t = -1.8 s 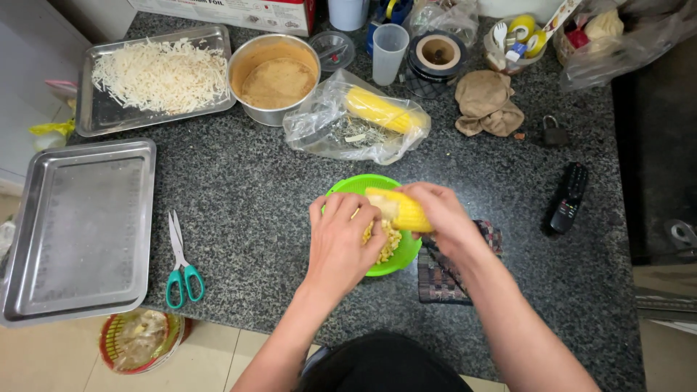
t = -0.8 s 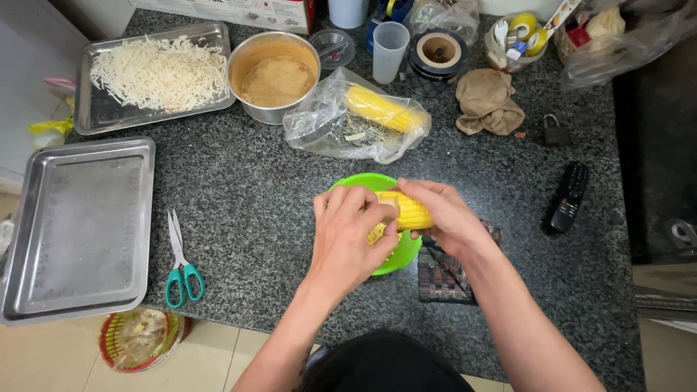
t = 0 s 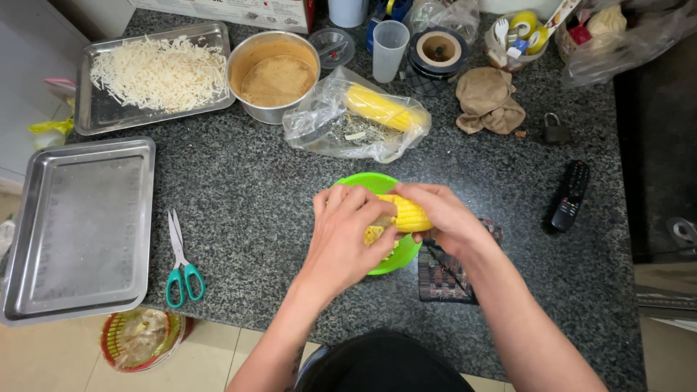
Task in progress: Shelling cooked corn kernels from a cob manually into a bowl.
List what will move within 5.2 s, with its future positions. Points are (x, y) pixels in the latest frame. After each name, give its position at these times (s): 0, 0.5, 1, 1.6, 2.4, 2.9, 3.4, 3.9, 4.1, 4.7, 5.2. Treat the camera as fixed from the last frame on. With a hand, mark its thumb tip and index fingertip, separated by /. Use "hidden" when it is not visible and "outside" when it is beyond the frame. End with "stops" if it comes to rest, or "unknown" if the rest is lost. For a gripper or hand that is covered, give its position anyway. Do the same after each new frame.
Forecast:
left hand: (393, 230)/(393, 218) (389, 228)/(390, 227) (382, 217)/(379, 216) (379, 220)/(387, 218) (396, 218)/(391, 219) (397, 226)/(394, 220) (401, 225)/(386, 211) (377, 213)/(377, 213) (377, 217)/(375, 221) (378, 223)/(369, 231) (386, 214)/(380, 215)
right hand: (398, 184)/(394, 199) (394, 192)/(392, 207) (394, 188)/(392, 198) (414, 169)/(405, 192) (392, 183)/(391, 202) (391, 183)/(391, 204) (394, 186)/(391, 196) (398, 183)/(394, 197) (408, 175)/(404, 189) (405, 187)/(397, 177) (392, 197)/(385, 190)

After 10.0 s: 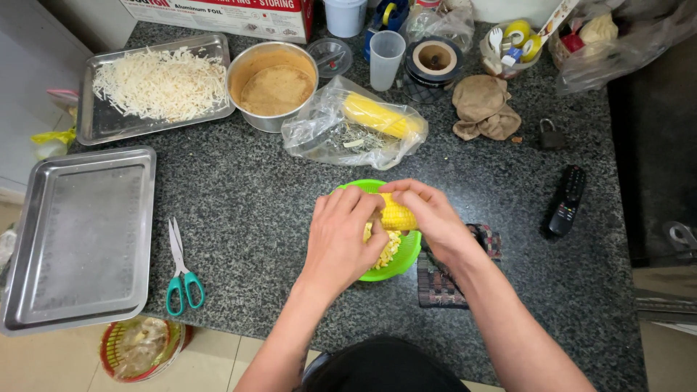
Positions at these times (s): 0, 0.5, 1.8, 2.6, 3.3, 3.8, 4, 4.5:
left hand: (379, 219)/(381, 205) (381, 231)/(387, 208) (380, 224)/(381, 214) (387, 226)/(379, 211) (391, 228)/(384, 219) (388, 221)/(384, 222) (383, 222)/(378, 222) (396, 220)/(389, 213)
right hand: (399, 199)/(388, 192) (396, 199)/(385, 195) (398, 186)/(385, 188) (393, 189)/(388, 190) (394, 197)/(386, 199) (396, 195)/(391, 202) (401, 183)/(398, 191) (403, 182)/(400, 195)

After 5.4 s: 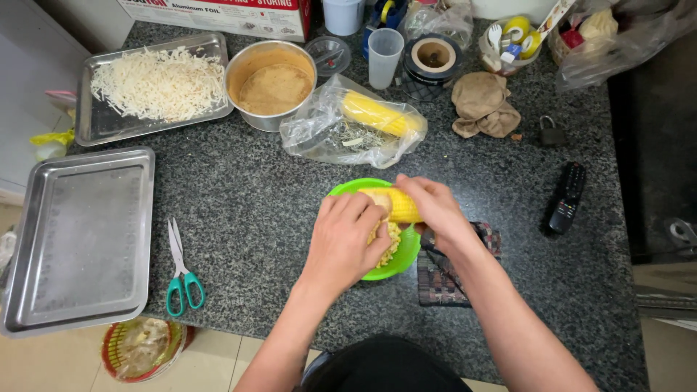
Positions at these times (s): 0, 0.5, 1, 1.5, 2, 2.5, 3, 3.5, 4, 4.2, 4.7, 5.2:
left hand: (386, 221)/(383, 218) (396, 222)/(391, 209) (385, 212)/(387, 207) (387, 213)/(381, 210) (384, 220)/(393, 205) (386, 227)/(383, 217) (392, 213)/(390, 215) (384, 215)/(383, 216) (380, 224)/(376, 217) (379, 219)/(381, 216) (388, 213)/(385, 210) (381, 212)/(387, 208)
right hand: (399, 179)/(397, 191) (402, 179)/(397, 190) (399, 187)/(390, 185) (395, 191)/(384, 184) (398, 191)/(385, 187) (396, 196)/(385, 193) (398, 194)/(386, 194) (398, 191)/(386, 192) (406, 179)/(397, 176) (409, 175)/(399, 174) (395, 187)/(383, 185) (397, 183)/(384, 185)

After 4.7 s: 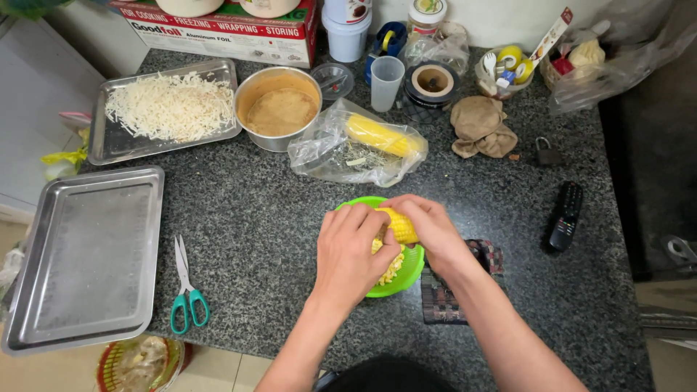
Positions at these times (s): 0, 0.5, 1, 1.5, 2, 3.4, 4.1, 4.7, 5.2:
left hand: (389, 228)/(387, 225) (383, 227)/(389, 223) (391, 235)/(388, 225) (387, 240)/(384, 224) (394, 242)/(392, 234) (395, 232)/(388, 226) (395, 231)/(392, 228) (391, 245)/(390, 242) (394, 232)/(391, 233)
right hand: (395, 204)/(384, 203) (397, 201)/(385, 203) (403, 197)/(393, 210) (395, 207)/(386, 213) (398, 209)/(390, 216) (398, 203)/(387, 207) (398, 206)/(387, 210) (402, 201)/(394, 204) (398, 209)/(382, 209)

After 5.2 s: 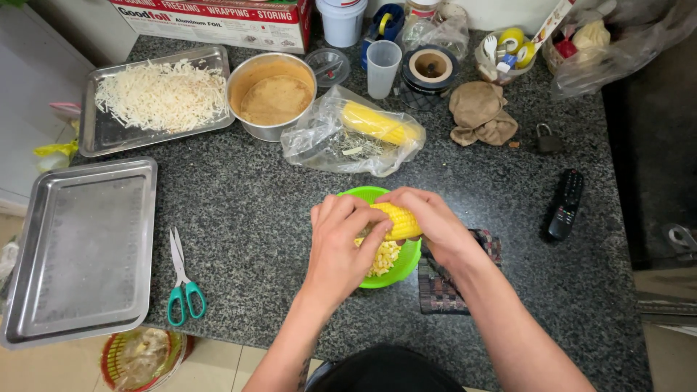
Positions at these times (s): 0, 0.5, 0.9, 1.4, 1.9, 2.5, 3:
left hand: (391, 223)/(387, 225) (385, 227)/(382, 225) (379, 228)/(375, 225) (384, 229)/(383, 235) (377, 234)/(378, 229) (385, 224)/(382, 223) (380, 225)/(376, 224)

